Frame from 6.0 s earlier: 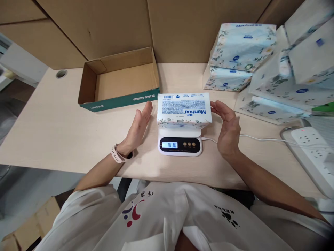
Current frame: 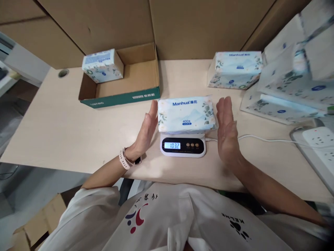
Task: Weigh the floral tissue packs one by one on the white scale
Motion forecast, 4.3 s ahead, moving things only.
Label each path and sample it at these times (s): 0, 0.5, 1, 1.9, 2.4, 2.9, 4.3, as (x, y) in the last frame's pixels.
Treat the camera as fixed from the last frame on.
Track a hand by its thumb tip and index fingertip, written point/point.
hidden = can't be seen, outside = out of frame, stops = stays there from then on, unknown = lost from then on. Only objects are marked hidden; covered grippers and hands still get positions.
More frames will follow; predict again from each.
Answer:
floral tissue pack: (186, 114) (165, 81) (137, 65) (133, 59) stops
floral tissue pack: (235, 70) (235, 70) (235, 70) (258, 63) (196, 70) (203, 69) (187, 112)
left hand: (147, 111)/(160, 95) (161, 117)/(106, 41) (136, 82)/(124, 52) (218, 79)/(232, 43) (191, 70)/(184, 45) (164, 49)/(190, 59) (137, 119)/(158, 102)
right hand: (226, 124)/(227, 97) (192, 98)/(203, 57) (143, 90)/(141, 81) (225, 48)/(227, 40) unknown

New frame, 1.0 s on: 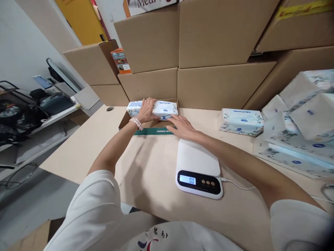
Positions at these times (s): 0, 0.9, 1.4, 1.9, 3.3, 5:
floral tissue pack: (241, 122) (258, 122) (208, 118) (213, 123) (204, 149) (144, 116)
left hand: (162, 119)/(157, 101) (229, 126)/(236, 103) (206, 117)/(200, 101) (192, 111)/(206, 114) (166, 149)/(180, 138) (150, 109)/(142, 99)
right hand: (167, 126)/(166, 120) (231, 108)/(232, 102) unknown

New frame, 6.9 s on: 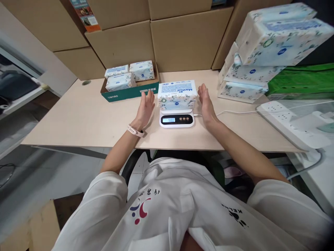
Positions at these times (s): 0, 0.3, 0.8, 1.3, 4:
floral tissue pack: (284, 43) (284, 43) (284, 43) hidden (196, 69)
left hand: (141, 90)/(150, 86) (143, 91)/(152, 88) (141, 89)/(155, 86) (144, 91)/(157, 89) (166, 68)/(174, 60)
right hand: (205, 87)/(201, 83) (211, 92)/(206, 83) (220, 95)/(207, 84) (223, 89)/(206, 82) (209, 82)/(210, 70)

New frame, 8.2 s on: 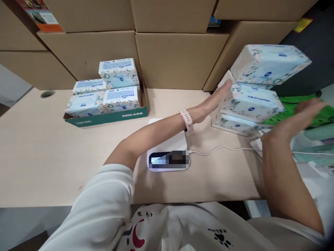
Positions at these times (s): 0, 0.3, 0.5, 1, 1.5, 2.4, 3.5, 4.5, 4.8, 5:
floral tissue pack: (252, 102) (236, 104) (185, 117) (170, 124) (170, 124) (170, 124) (116, 79) (121, 82) stops
floral tissue pack: (236, 125) (236, 125) (236, 125) (236, 125) (236, 125) (236, 125) (236, 125) (233, 113) (199, 109) (173, 124)

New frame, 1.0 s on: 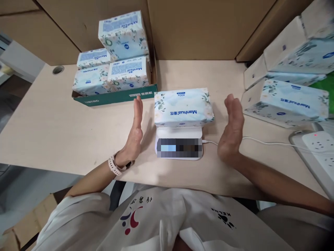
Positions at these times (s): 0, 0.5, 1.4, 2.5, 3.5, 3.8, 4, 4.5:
floral tissue pack: (183, 107) (183, 107) (183, 107) (116, 45) (123, 50) stops
floral tissue pack: (287, 102) (287, 102) (287, 102) (287, 102) (279, 94) (232, 86) (187, 108) (187, 111)
left hand: (136, 133)/(138, 98) (134, 128)/(147, 100) (136, 131)/(150, 106) (87, 37)/(89, 27) (275, 63)/(284, 74) (193, 71)/(217, 72) (147, 96)/(174, 98) (127, 110)/(147, 98)
right hand: (230, 133)/(237, 100) (228, 144)/(231, 106) (221, 134)/(227, 103) (121, 36)/(136, 20) unknown

